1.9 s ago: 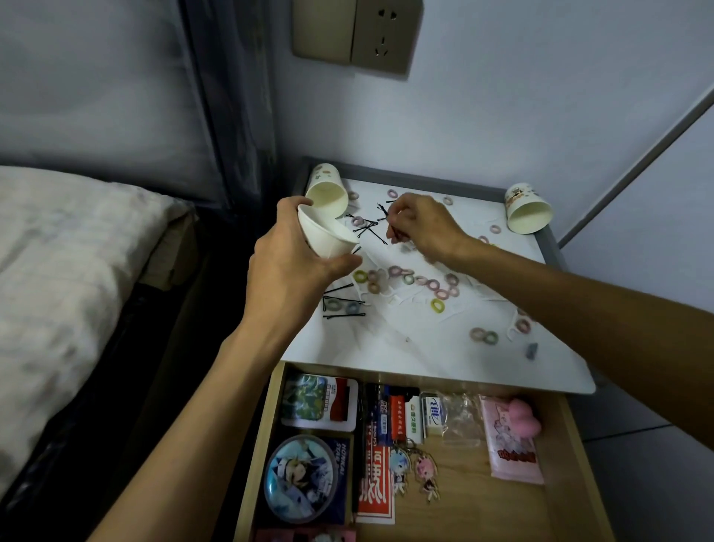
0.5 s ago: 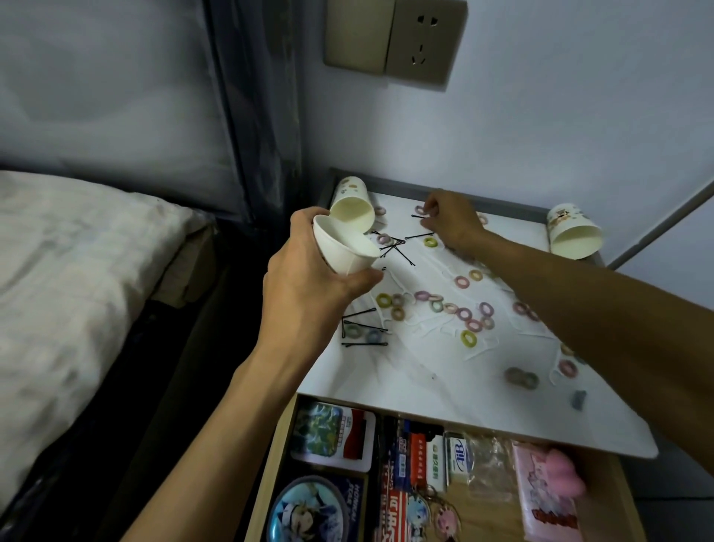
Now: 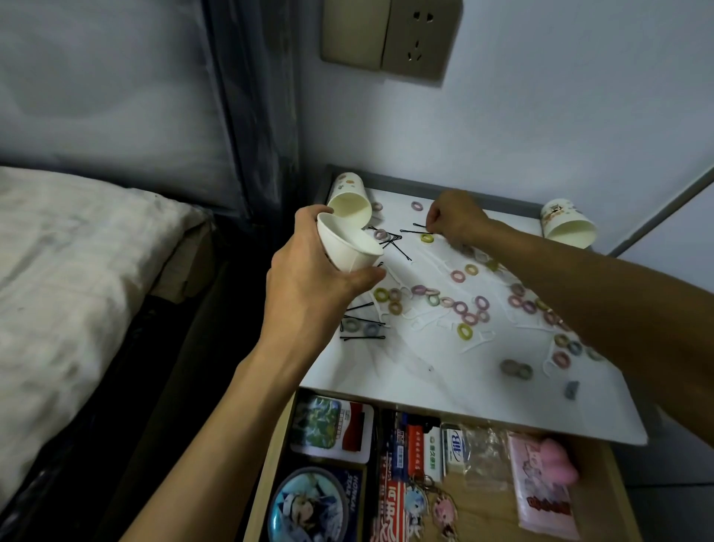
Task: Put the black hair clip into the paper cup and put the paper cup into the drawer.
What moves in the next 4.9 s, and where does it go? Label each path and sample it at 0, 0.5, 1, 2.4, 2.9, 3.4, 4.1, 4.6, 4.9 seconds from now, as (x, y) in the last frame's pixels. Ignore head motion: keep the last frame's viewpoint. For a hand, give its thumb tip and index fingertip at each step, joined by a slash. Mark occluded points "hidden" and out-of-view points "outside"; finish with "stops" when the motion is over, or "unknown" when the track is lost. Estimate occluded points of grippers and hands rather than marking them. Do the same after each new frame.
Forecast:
bunch of black hair clips: (417, 229) (408, 228) (405, 233) (392, 242) (394, 237) (399, 236) (406, 246) (409, 237) (395, 265)
right hand: (433, 231)/(431, 232) (417, 231)/(415, 230) (416, 234)/(418, 236) (397, 250)/(401, 247) (402, 245)/(400, 242) (402, 240)/(401, 249) (411, 251)/(410, 254) (411, 233)/(403, 228) (401, 269)/(399, 269)

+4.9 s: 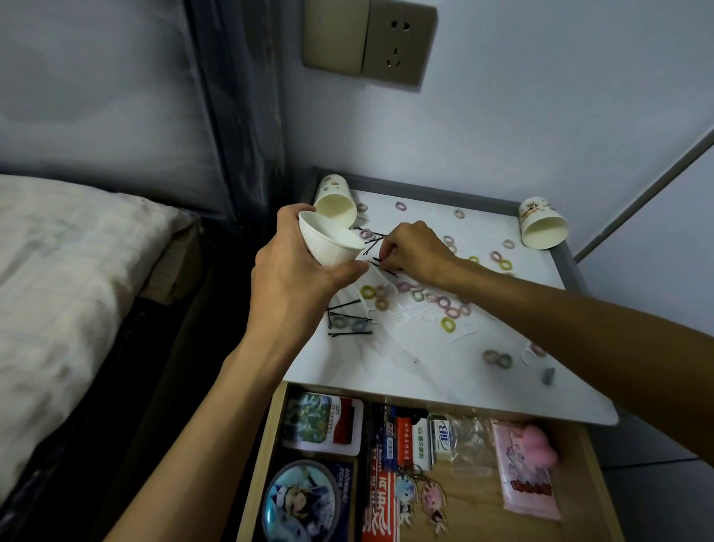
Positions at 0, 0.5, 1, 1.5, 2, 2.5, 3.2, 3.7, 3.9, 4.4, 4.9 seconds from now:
white paper cup: (330, 239) (328, 239) (335, 249) (330, 242) (329, 244) (335, 245) (337, 251) (265, 225) (262, 226) (267, 226) (258, 220)
bunch of black hair clips: (379, 263) (386, 252) (336, 238) hidden hidden hidden hidden hidden hidden hidden hidden
few black hair clips: (373, 239) (373, 239) (373, 236) (374, 235) (367, 247) (386, 242) (336, 225) hidden hidden hidden hidden
small bunch of black hair clips: hidden hidden hidden hidden hidden hidden hidden (353, 272) (358, 270) (352, 274) (321, 252)
left hand: (369, 259)/(319, 207) (366, 260)/(317, 209) (371, 269)/(326, 217) (366, 264)/(320, 212) (365, 266)/(319, 212) (371, 266)/(322, 212) (370, 270)/(327, 214) (310, 241)/(254, 197) (307, 242)/(248, 198) (311, 242)/(251, 196) (303, 233)/(242, 191)
right hand: (386, 266)/(384, 266) (408, 256)/(401, 255) (333, 237)/(321, 232) (370, 251)/(377, 226) (370, 247)/(379, 246) (390, 241)/(389, 225) (327, 230)/(313, 228) (351, 260)/(359, 247) (361, 257)/(364, 251) (359, 270)/(357, 269) (326, 258)/(326, 256)

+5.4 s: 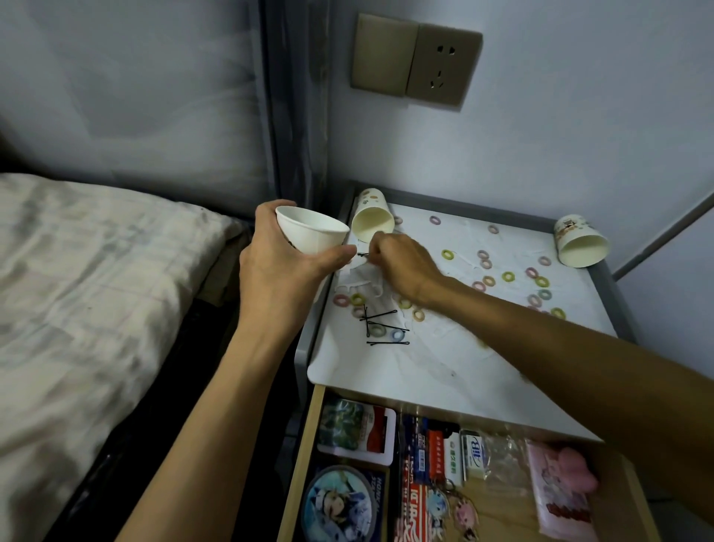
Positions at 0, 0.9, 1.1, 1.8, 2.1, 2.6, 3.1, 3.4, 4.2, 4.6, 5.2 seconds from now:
white paper cup: (311, 230) (322, 234) (322, 236) (353, 253) (345, 248) (342, 245) stops
small bunch of black hair clips: (364, 255) (370, 257) (379, 255) (359, 246) hidden hidden hidden hidden hidden hidden hidden
cluster of black hair clips: (380, 318) (380, 318) (380, 318) (380, 318) (380, 318) (378, 319) (379, 312) (391, 296) (361, 303) (372, 281) (390, 264)
left hand: (353, 245)/(295, 204) (364, 248)/(307, 207) (365, 251)/(308, 208) (387, 279)/(347, 227) (378, 273)/(336, 221) (377, 268)/(332, 218) stops
right hand: (376, 256)/(377, 257) (380, 256)/(382, 253) (388, 250)/(386, 252) (364, 243)/(353, 235) (385, 259)/(379, 255) (381, 322)/(381, 316) (404, 304)/(398, 307) (409, 286)/(394, 280) (379, 289)/(374, 297) (387, 277)/(385, 280) (406, 269)/(394, 269)

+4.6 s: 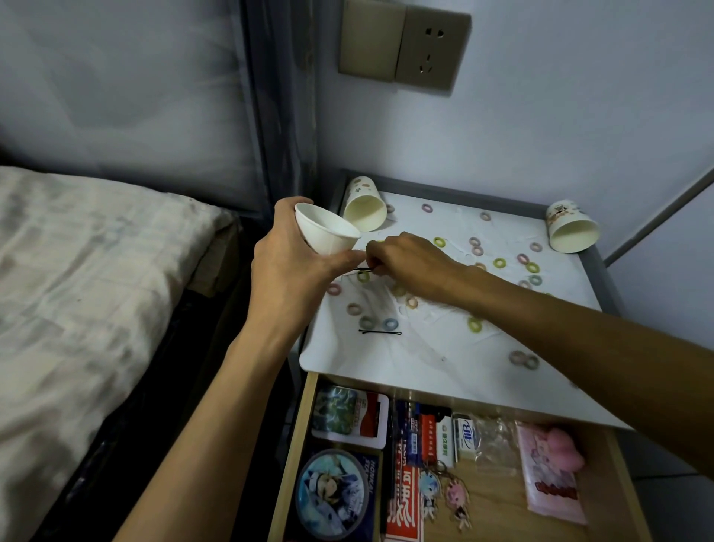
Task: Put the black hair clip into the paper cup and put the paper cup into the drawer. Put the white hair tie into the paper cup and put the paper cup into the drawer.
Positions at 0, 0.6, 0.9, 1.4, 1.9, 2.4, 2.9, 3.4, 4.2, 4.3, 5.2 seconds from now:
white paper cup: (327, 229) (328, 229) (331, 229) (346, 238) (335, 231) (334, 232) (355, 244) (416, 270) (576, 484) (582, 526) outside
cluster of black hair clips: (364, 268) (382, 251) (399, 255) (356, 222) hidden hidden hidden hidden hidden hidden hidden
single black hair clip: (380, 332) (380, 332) (380, 332) (380, 332) (373, 330) (383, 321) (379, 229) hidden hidden hidden hidden
left hand: (364, 249)/(314, 204) (363, 250)/(318, 205) (369, 251)/(322, 205) (382, 261)/(340, 215) (370, 255)/(325, 207) (371, 254)/(325, 208) (382, 271)/(346, 219) (452, 317)/(422, 245) (552, 459)/(558, 459) (553, 495)/(563, 494) outside/(583, 516)
right hand: (379, 264)/(377, 267) (398, 256)/(386, 256) (424, 248)/(397, 248) (360, 222)/(346, 215) (379, 331)/(379, 324) (413, 316)/(402, 315) (393, 221)/(385, 223) (448, 274)/(441, 259) (651, 441)/(627, 443) (670, 437)/(644, 426) (633, 443)/(611, 418)

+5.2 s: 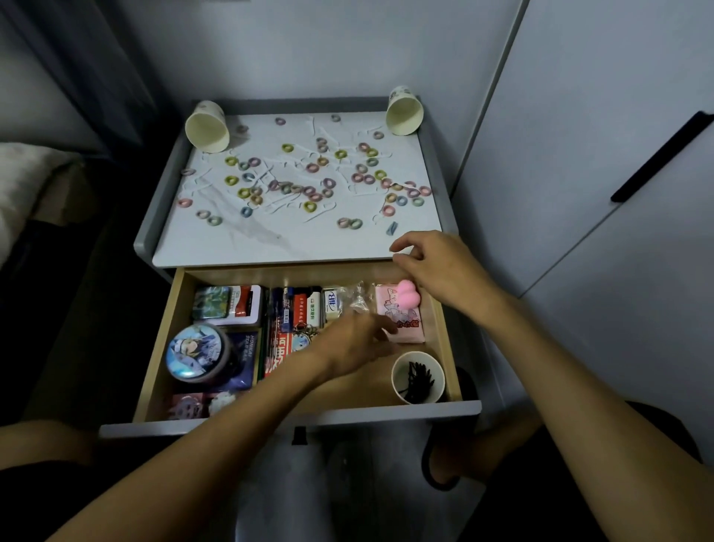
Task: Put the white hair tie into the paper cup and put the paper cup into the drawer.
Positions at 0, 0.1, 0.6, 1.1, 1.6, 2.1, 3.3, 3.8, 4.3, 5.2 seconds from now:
paper cup with orange print: (404, 111) (404, 111) (404, 111) (366, 104) (289, 213) (297, 221) (294, 218) stops
bunch of white floss picks: hidden hidden hidden hidden (352, 162) (391, 182) (352, 199) (354, 197) (365, 201) (329, 148)
left hand: (391, 340)/(393, 324) (373, 316)/(373, 301) (293, 204)/(297, 198) (262, 190)/(264, 180) (301, 233)/(270, 168) (302, 236)/(277, 185) (299, 233)/(273, 180) (297, 229)/(270, 177) (302, 232)/(276, 180) (302, 229)/(276, 175)
right hand: (394, 250)/(390, 241) (389, 249)/(386, 236) (370, 130)/(382, 102) (362, 88)/(364, 82) (276, 203)/(266, 178) (403, 182)/(406, 184) (358, 197)/(362, 193) (364, 199)/(366, 196) (374, 214)/(363, 196) (338, 157)/(338, 155)

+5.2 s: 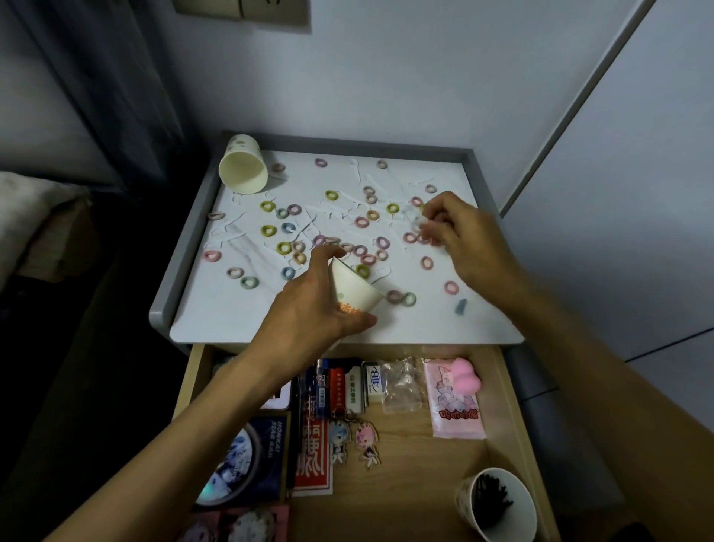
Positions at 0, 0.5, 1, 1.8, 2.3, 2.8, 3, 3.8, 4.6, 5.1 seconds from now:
paper cup with orange print: (355, 288) (352, 281) (324, 269) (319, 260) (323, 259) (318, 255) (314, 250) (305, 238) (308, 247) (310, 240)
bunch of white floss picks: (417, 222) (359, 255) hidden hidden hidden hidden hidden hidden hidden hidden
few white floss picks: hidden hidden hidden (413, 258) (408, 256) (400, 241) (399, 246) (385, 218) (334, 208) hidden
left hand: (377, 318)/(345, 246) (364, 321)/(343, 233) (353, 300)/(309, 224) (349, 291)/(305, 217) (353, 288)/(307, 215) (347, 284)/(301, 210) (343, 279)/(296, 204) (338, 266)/(288, 195) (338, 275)/(292, 201) (337, 274)/(293, 197)
right hand: (416, 228)/(415, 225) (366, 255)/(362, 247) (386, 280)/(377, 274) (418, 257)/(419, 244) (408, 260)/(410, 254) (392, 232)/(399, 225) (392, 235)/(405, 239) (391, 223)/(393, 215) (343, 217)/(335, 213) (404, 199)/(399, 193)

